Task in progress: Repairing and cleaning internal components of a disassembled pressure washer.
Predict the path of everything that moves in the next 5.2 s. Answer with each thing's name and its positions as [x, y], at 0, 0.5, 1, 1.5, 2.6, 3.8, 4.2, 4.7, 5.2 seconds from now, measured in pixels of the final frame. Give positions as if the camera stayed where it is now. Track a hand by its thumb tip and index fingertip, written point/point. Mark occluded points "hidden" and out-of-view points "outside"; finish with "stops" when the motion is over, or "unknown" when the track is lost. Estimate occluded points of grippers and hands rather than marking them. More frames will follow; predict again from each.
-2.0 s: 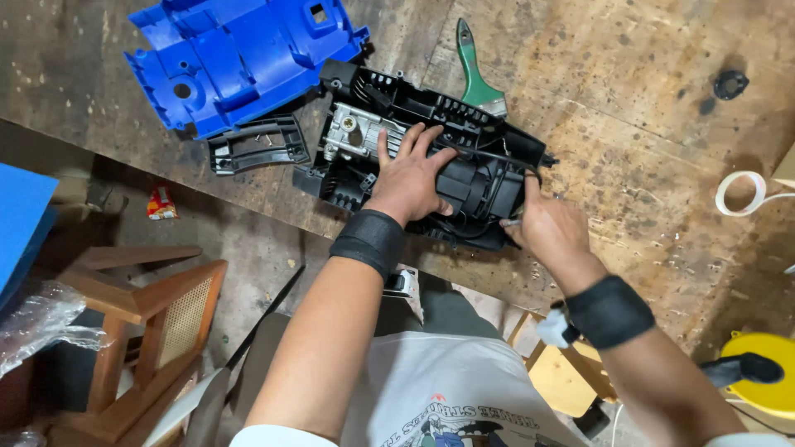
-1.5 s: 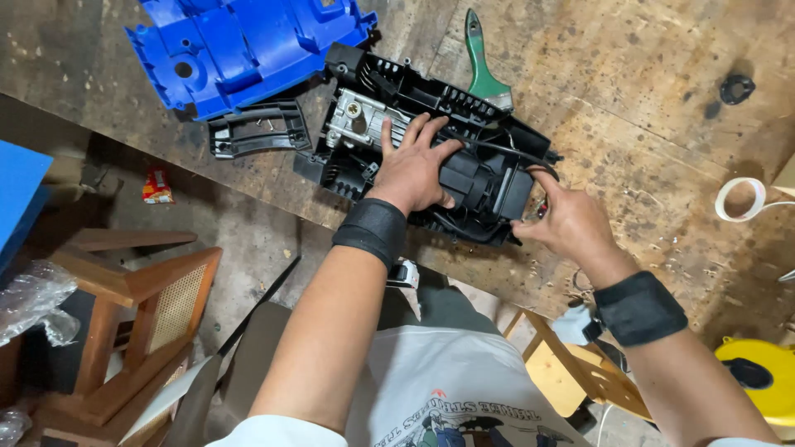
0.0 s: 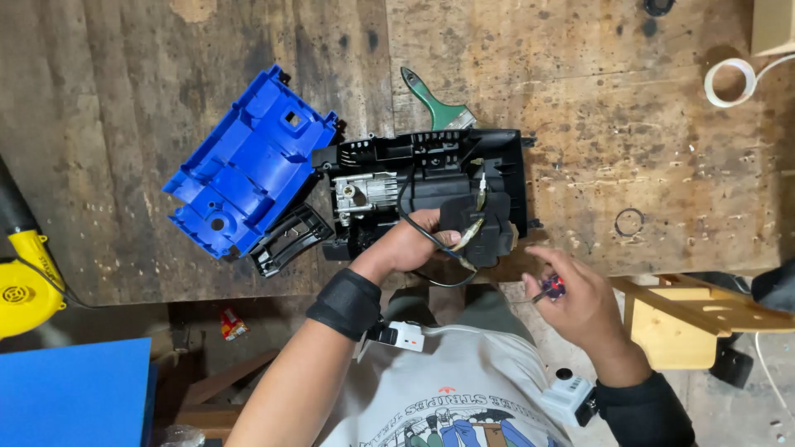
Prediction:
red-handled screwdriver: [550, 288] [593, 261] [584, 246] [577, 238] [552, 244] [540, 204] [513, 201] stops
green paintbrush: [440, 108] [440, 108] [440, 108] [440, 108] [440, 108] [440, 108] [440, 108] [421, 99] [447, 26]
black switch box with wires: [479, 230] [483, 238] [463, 233] [465, 223] [458, 230] [452, 230] [435, 218] [422, 209] [426, 205]
left hand: [460, 238]/[466, 234] [457, 240]/[473, 233] [443, 237]/[452, 233] [447, 240]/[453, 226] [438, 246]/[449, 213] [439, 245]/[434, 219] [422, 242]/[414, 218] [402, 226]/[394, 207] [409, 225]/[400, 194]
right hand: [526, 280]/[531, 248] [562, 255]/[569, 228] [557, 248]/[560, 225] [553, 233]/[546, 221] [519, 243]/[512, 221] [541, 211]/[537, 200] [508, 115]/[506, 99] [432, 111]/[423, 88] [452, 42]/[434, 10]

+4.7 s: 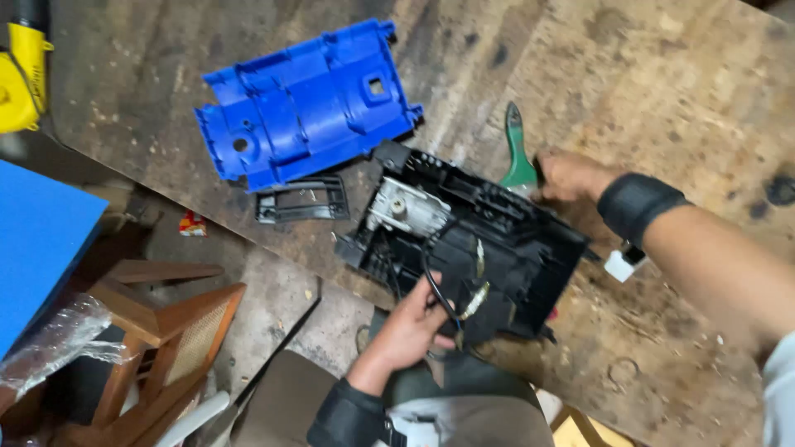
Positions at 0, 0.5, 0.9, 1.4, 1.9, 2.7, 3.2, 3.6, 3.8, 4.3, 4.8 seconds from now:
green paintbrush: [519, 161] [599, 125] [589, 306] [583, 355] [587, 357] [625, 375] [621, 369] [627, 394] [591, 394] [617, 409] [620, 403]
black switch box with wires: [478, 302] [487, 304] [502, 321] [494, 341] [491, 344] [486, 346] [488, 322] [497, 322] [487, 326] [491, 322] [526, 336]
left hand: [450, 305]/[451, 277] [458, 310]/[467, 275] [477, 313]/[492, 280] [462, 327]/[488, 291] [460, 331]/[498, 308] [462, 318]/[506, 297] [493, 312]/[516, 295] [483, 294]/[525, 280] [476, 298]/[521, 284] [484, 289]/[527, 279] [541, 319]/[569, 293]
right hand: [533, 195]/[537, 167] [609, 167]/[611, 124] [583, 353]/[598, 319] [559, 387]/[577, 360] [588, 423]/[580, 375] [551, 404]/[581, 406] [554, 388]/[607, 366] [567, 423]/[619, 409] [545, 436]/[584, 403] outside/[610, 437] [589, 446]/[656, 431]

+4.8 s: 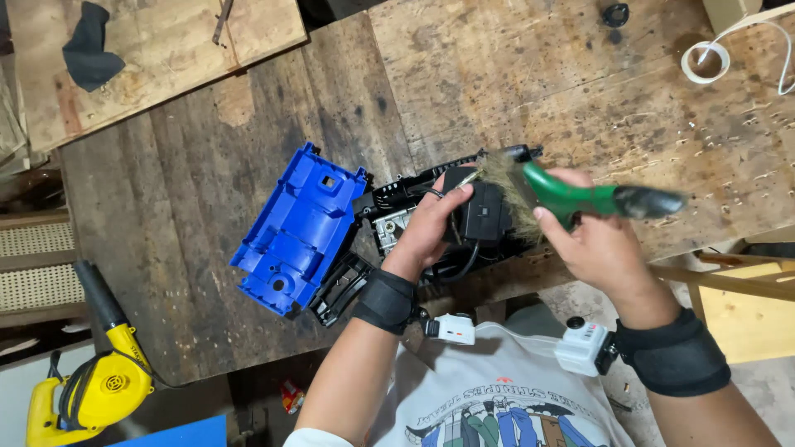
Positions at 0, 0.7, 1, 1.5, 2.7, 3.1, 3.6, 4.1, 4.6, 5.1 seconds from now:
green paintbrush: [569, 197] [573, 260] [582, 250] [580, 248] [591, 232] [585, 198] [587, 209] [521, 237] [535, 229] [543, 205]
black switch box with wires: [478, 209] [462, 194] [463, 203] [468, 194] [460, 187] [470, 184] [459, 176] [477, 180] [478, 191] [484, 230]
left hand: [467, 187]/[476, 168] [436, 172]/[456, 179] [438, 179]/[458, 185] [450, 174]/[449, 153] [426, 187]/[428, 164] [450, 199]/[440, 163] [445, 193]/[423, 165] [456, 202]/[445, 171] [458, 212]/[458, 181] [455, 236]/[466, 212]
right hand: [538, 211]/[551, 168] [568, 254]/[542, 226] [574, 258]/[547, 226] [558, 250]/[549, 217] [556, 254]/[552, 222] [548, 223]/[556, 202] [552, 240]/[557, 226] [519, 259]/[514, 231] [538, 253]/[543, 237] [553, 221]/[536, 188]

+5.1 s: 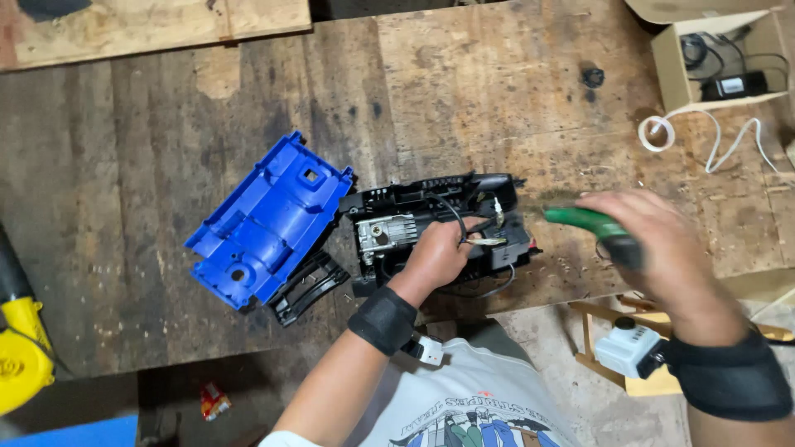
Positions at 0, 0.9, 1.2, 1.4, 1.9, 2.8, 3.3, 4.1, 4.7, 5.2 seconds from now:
green paintbrush: [581, 221] [510, 232] [614, 194] [583, 215] [592, 203] [647, 164] [630, 189] [618, 184] [576, 221] [579, 261]
black switch box with wires: [503, 240] [498, 243] [502, 235] [491, 236] [487, 225] [501, 204] [487, 193] [501, 227] [486, 238] [488, 217]
left hand: [473, 242]/[486, 219] [483, 245]/[474, 242] [482, 220]/[483, 213] [474, 210]/[480, 212] [482, 216]/[483, 197] [495, 192]/[481, 189] [481, 190]/[471, 185] [512, 232]/[483, 202] [491, 245]/[479, 211] [494, 223]/[482, 191]
right hand: [589, 237]/[578, 203] [537, 233]/[525, 219] [586, 218]/[593, 196] [551, 234]/[560, 209] [561, 220]/[580, 193] [608, 179]/[617, 146] [593, 204]/[593, 165] [599, 203]/[585, 172] [582, 241]/[571, 208] [560, 266]/[566, 228]

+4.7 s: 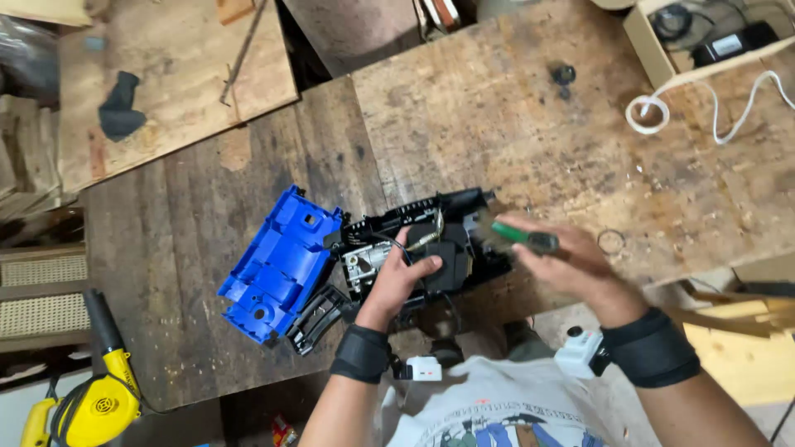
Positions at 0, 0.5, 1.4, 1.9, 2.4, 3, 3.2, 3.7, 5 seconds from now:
green paintbrush: [509, 232] [512, 272] [473, 269] [464, 251] [482, 240] [484, 233] [490, 231] [492, 232] [501, 250]
black switch box with wires: [437, 256] [440, 235] [432, 247] [429, 237] [438, 245] [436, 233] [433, 232] [438, 232] [447, 230]
left hand: [439, 262]/[430, 230] [442, 240]/[434, 210] [416, 218]/[447, 219] [409, 206]/[430, 195] [409, 216]/[439, 212] [437, 248]/[438, 202] [432, 247]/[434, 201] [443, 247]/[436, 205] [444, 245]/[440, 203]
right hand: [518, 251]/[503, 220] [493, 280]/[497, 240] [451, 274]/[454, 236] [449, 261]/[453, 225] [470, 239]/[464, 214] [448, 252]/[460, 219] [451, 251]/[463, 221] [454, 248]/[467, 220] [467, 256]/[468, 222]

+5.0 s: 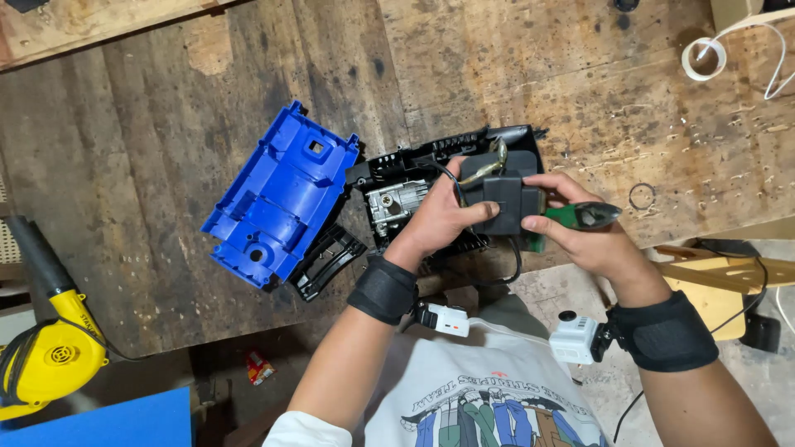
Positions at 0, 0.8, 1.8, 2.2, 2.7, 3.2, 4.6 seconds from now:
green paintbrush: [565, 217] [590, 197] [543, 255] [600, 205] [616, 153] [596, 182] [589, 146]
black switch box with wires: [499, 194] [499, 194] [471, 171] [474, 174] [476, 148] [467, 171] [504, 200]
left hand: [496, 210]/[489, 162] [497, 205]/[489, 161] [464, 179]/[451, 154] [460, 165]/[440, 146] [472, 145]/[439, 133] [487, 181]/[459, 161] [511, 221]/[490, 184]
right hand: [525, 224]/[524, 185] [548, 194]/[558, 159] [516, 249]/[498, 213] [550, 184]/[573, 129] [570, 157]/[575, 111] [578, 192]/[552, 167] [588, 155]/[575, 138]

